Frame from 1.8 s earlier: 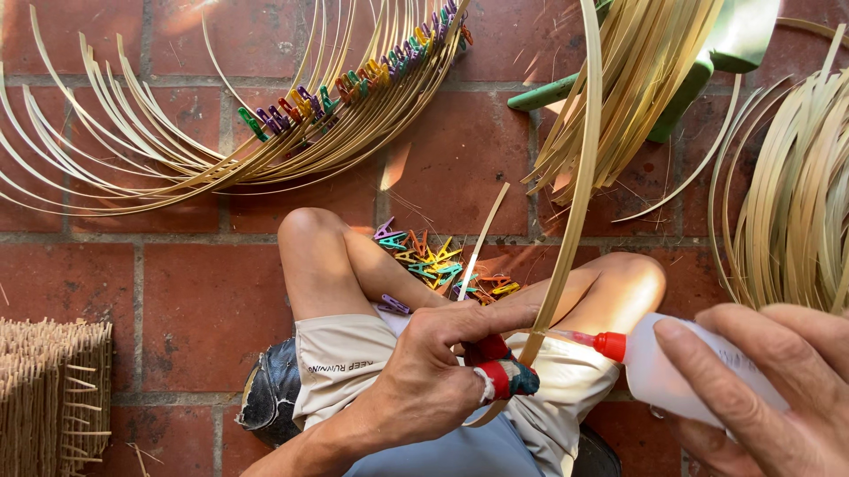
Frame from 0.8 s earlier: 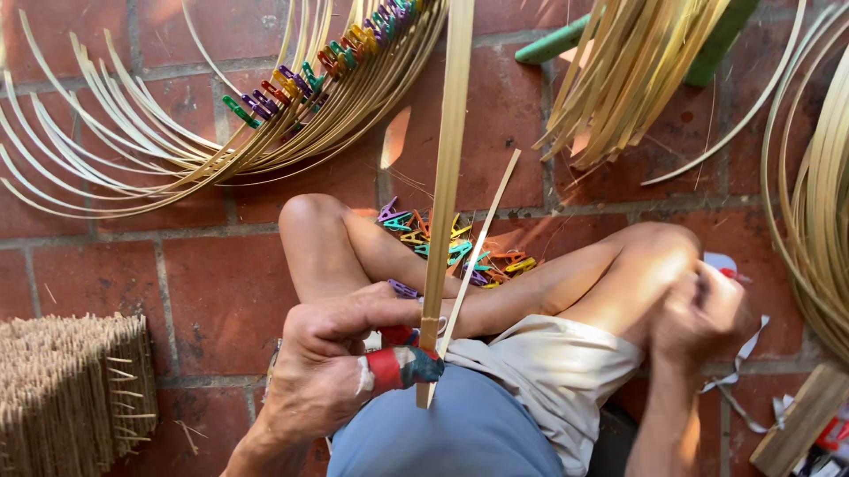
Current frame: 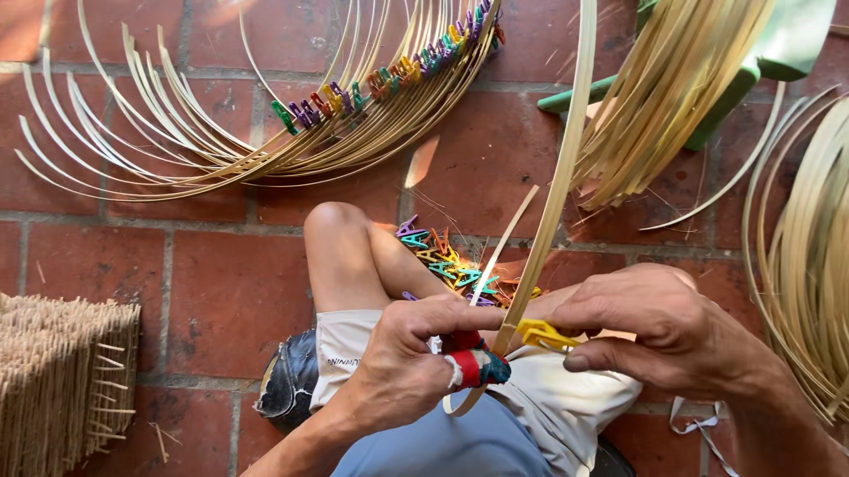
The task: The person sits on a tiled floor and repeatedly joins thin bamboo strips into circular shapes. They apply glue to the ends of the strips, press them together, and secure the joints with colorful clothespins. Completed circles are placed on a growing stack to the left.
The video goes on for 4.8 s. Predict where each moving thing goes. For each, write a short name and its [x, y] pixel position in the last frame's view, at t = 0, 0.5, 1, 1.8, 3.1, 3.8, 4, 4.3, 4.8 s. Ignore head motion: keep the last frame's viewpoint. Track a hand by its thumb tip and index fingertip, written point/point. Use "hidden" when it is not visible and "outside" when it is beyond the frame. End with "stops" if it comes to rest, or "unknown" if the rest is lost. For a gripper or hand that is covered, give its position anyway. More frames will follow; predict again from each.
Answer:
long curved bamboo strip: [552, 219] [559, 215] [467, 205] [595, 156] outside [292, 143] hidden hidden hidden
thin bamboo strip: hidden hidden hidden hidden hidden hidden hidden [525, 114] [284, 79]
yellow clothespin: [545, 337] [543, 345] [487, 337] [552, 361] hidden hidden hidden hidden hidden
red clothespin: hidden hidden hidden [452, 312] hidden [267, 132] stops
left hand: [496, 371]/[512, 321] [494, 371]/[517, 319] [442, 363]/[451, 330] [475, 376]/[504, 356] outside [252, 163]/[257, 146] [270, 165]/[273, 149] [443, 144]/[458, 112] outside
right hand: [577, 361]/[553, 325] [583, 370]/[557, 320] [445, 242]/[448, 242] [490, 325]/[487, 302] [696, 313]/[707, 302] [611, 128]/[609, 140] [602, 112]/[600, 115] [514, 222]/[521, 225] [495, 262]/[495, 260]

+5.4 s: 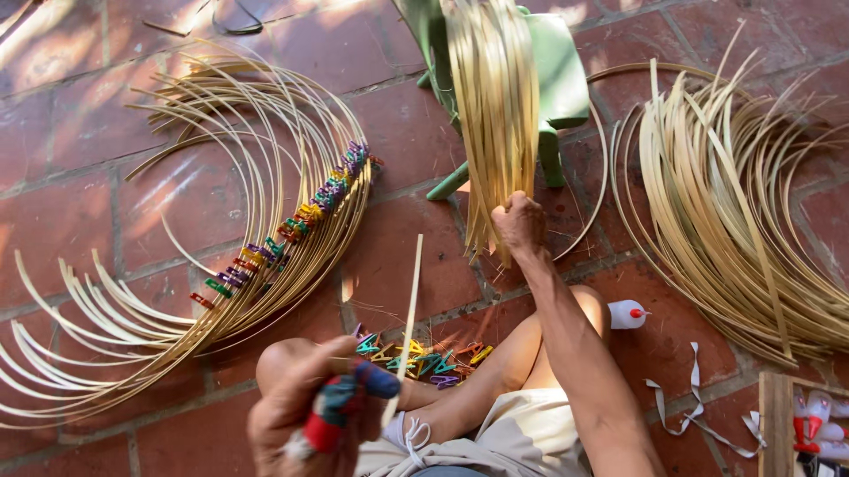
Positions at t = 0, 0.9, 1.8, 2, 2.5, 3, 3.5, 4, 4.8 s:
white glue bottle with red nozzle: [626, 314] [626, 314] [626, 314] [626, 314] [626, 314] [626, 314] [641, 308] [662, 293] [507, 359]
thin bamboo strip: [410, 318] [381, 302] [367, 306] [366, 315] [404, 430] [428, 436] [403, 346] [400, 338] [377, 345]
long curved bamboo strip: [511, 186] [497, 200] [361, 227] [368, 233] [373, 261] [393, 258] [410, 258] [422, 255] [423, 256]
left hand: [329, 390]/[343, 341] [401, 397]/[398, 357] [369, 385]/[368, 358] [376, 376]/[373, 351] [395, 397]/[387, 346] [428, 397]/[420, 348] [456, 441]/[441, 380] [460, 424]/[449, 364] [462, 419]/[457, 354]
right hand: [507, 203]/[509, 213] [492, 148]/[492, 120] [363, 267]/[358, 240] [383, 339]/[376, 286] [396, 356]/[382, 305] [629, 308]/[632, 297] [610, 298]/[650, 292] [639, 311]/[684, 280] [559, 379]/[519, 329]

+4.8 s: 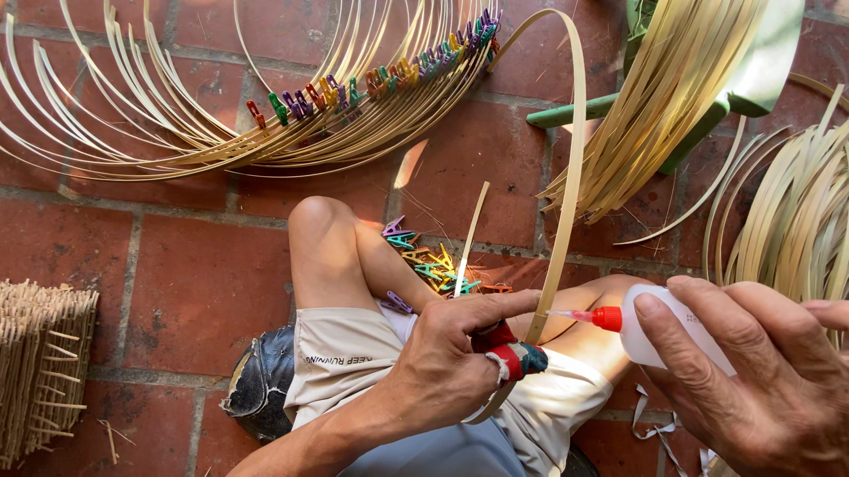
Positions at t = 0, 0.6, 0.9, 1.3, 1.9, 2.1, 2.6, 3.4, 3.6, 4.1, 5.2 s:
white glue bottle with red nozzle: [670, 329] [664, 320] [719, 266] [672, 321] stops
thin bamboo strip: [468, 245] [467, 244] [467, 238] [452, 374] [516, 202] [467, 245] [472, 245] [428, 384] [430, 395] [437, 295] outside
long curved bamboo strip: [574, 172] [575, 172] [551, 166] [510, 164] [509, 158] [510, 162] [534, 180] [481, 171] [501, 161] [551, 131] hidden
teal clothespin: hidden hidden hidden hidden hidden hidden [525, 345] [493, 325] [505, 328] [526, 357] hidden
left hand: [537, 359]/[554, 293] [534, 362]/[548, 298] [505, 354]/[519, 295] [467, 333]/[475, 263] [452, 368]/[469, 305] [459, 357]/[470, 299] [464, 369]/[498, 313] [448, 353]/[459, 298] [450, 354]/[468, 300] [452, 375]/[472, 350] outside
right hand: [645, 364]/[645, 300] [639, 364]/[653, 289] [703, 306]/[751, 263] [652, 314]/[684, 312] [447, 288]/[446, 284] [473, 280]/[471, 277] [547, 359]/[544, 317] [462, 303]/[459, 295] [460, 289]/[469, 282] [443, 324]/[441, 293] [597, 299]/[607, 289]

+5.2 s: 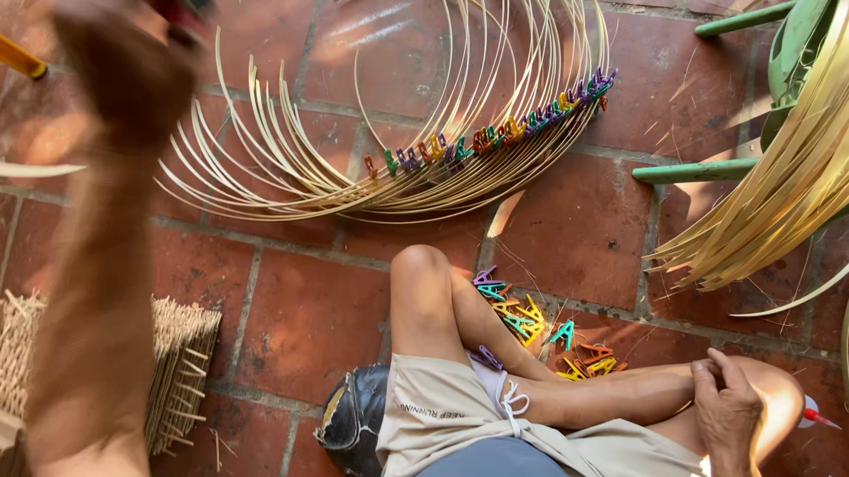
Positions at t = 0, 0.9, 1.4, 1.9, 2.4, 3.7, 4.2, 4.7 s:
thin bamboo strip: [33, 170] [268, 204] hidden hidden hidden hidden hidden hidden
long curved bamboo strip: hidden hidden [756, 178] [740, 191] [607, 159] [698, 225] [684, 321] [582, 287]
left hand: [160, 22]/[165, 25] [339, 186]/[347, 170] [408, 258]/[411, 239] [659, 84]/[665, 87] outside [562, 378]/[578, 341] [626, 475]/[635, 425] [553, 452]/[556, 397]
right hand: [700, 369]/[712, 358] [728, 265]/[732, 261] [716, 198]/[714, 203] [639, 331]/[660, 322] [616, 341]/[619, 335] [627, 339]/[642, 281] [649, 453]/[647, 374] [844, 422]/outside

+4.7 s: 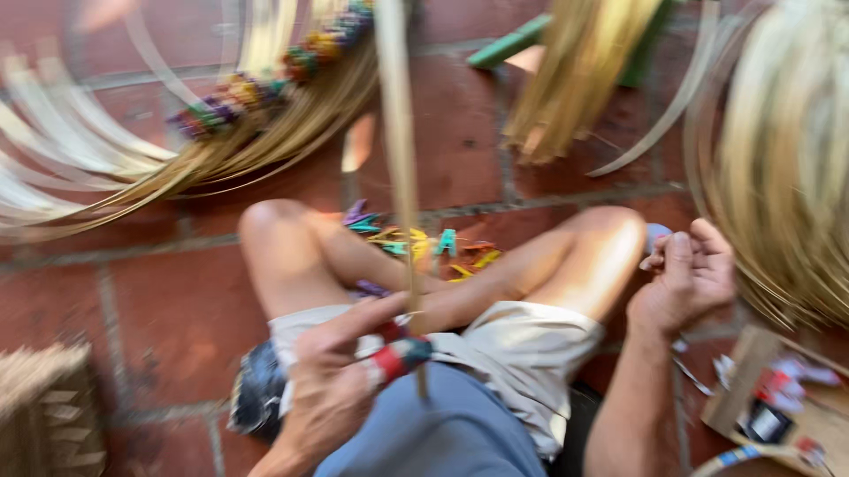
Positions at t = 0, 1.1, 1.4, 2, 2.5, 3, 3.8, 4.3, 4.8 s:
white glue bottle with red nozzle: [657, 237] [608, 289] [595, 285] [608, 294] [688, 206] [660, 228] stops
long curved bamboo strip: [402, 186] [464, 162] [473, 159] [474, 160] [442, 163] [405, 170] [437, 163] [437, 167] [438, 159]
teal clothespin: [446, 242] [446, 242] [446, 242] [446, 242] [446, 242] [446, 242] [496, 271] [467, 323] [467, 315]
left hand: [413, 352]/[407, 300] [463, 333]/[458, 263] [461, 335]/[470, 264] [464, 334]/[468, 261] [432, 330]/[434, 272] [413, 335]/[409, 291] [419, 345]/[427, 296] [416, 348]/[425, 299] [429, 348]/[429, 298]
right hand: [677, 235]/[687, 224] [577, 326]/[606, 250] [574, 321]/[567, 257] [594, 338]/[567, 272] [684, 222]/[725, 182] [652, 242]/[711, 241] [510, 291]/[498, 257] [497, 326]/[473, 285] [472, 246]/[470, 236]

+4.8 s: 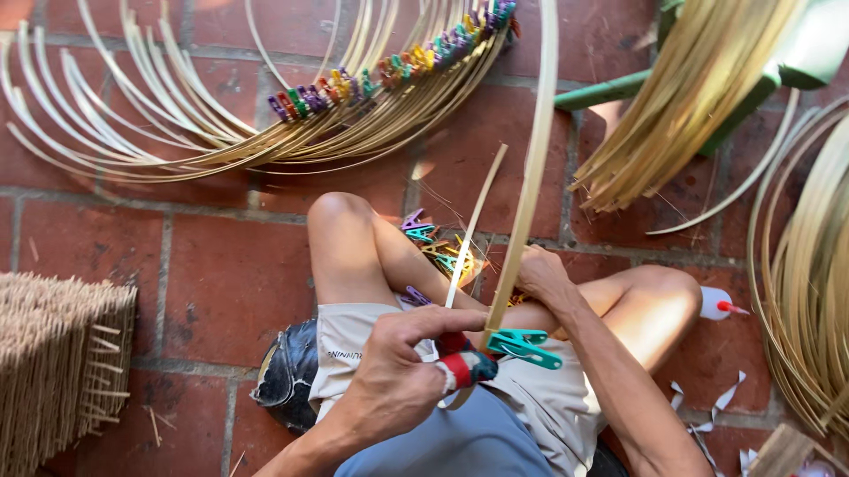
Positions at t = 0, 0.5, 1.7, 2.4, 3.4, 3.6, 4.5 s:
long curved bamboo strip: [529, 192] [558, 166] [54, 93] [298, 94] hidden hidden hidden
thin bamboo strip: hidden hidden hidden hidden [570, 199] [367, 81] [503, 224]
teal clothespin: [524, 347] [532, 363] hidden hidden hidden hidden hidden
red clothespin: hidden hidden hidden [259, 123] [280, 100] stops
left hand: [483, 371]/[489, 322] [481, 377]/[475, 351] outside [248, 125]/[262, 115] [479, 129]/[496, 108] outside [412, 299]/[432, 257]
right hand: [510, 275]/[509, 265] [492, 331]/[472, 254] [582, 265]/[587, 253] [613, 204]/[608, 202] [549, 223]/[555, 211] [471, 284]/[477, 275] [651, 115]/[648, 129]

